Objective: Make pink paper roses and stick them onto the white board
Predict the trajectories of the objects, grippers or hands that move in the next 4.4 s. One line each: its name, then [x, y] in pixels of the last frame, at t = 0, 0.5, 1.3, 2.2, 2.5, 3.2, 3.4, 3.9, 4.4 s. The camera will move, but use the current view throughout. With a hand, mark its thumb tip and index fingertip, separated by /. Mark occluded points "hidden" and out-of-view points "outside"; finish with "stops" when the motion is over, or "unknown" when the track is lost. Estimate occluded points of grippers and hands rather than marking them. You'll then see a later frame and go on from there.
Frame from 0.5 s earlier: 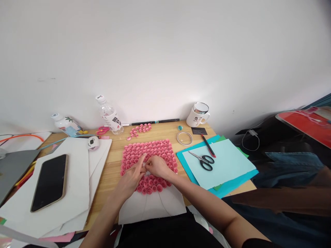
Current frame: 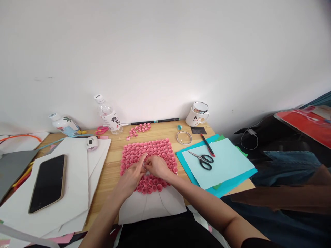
small white paper piece: [147, 173] [147, 173] [147, 174] [145, 170] [144, 169] [143, 167] stops
left hand: [142, 172]/[147, 154] [142, 171]/[147, 154] [142, 171]/[146, 153] [147, 172]/[148, 152] [130, 154]/[118, 141] [108, 155]/[97, 155] stops
right hand: [147, 166]/[147, 170] [147, 167]/[147, 171] [149, 168]/[148, 171] [147, 164]/[149, 168] [149, 171]/[148, 172] [145, 173]/[149, 174] stops

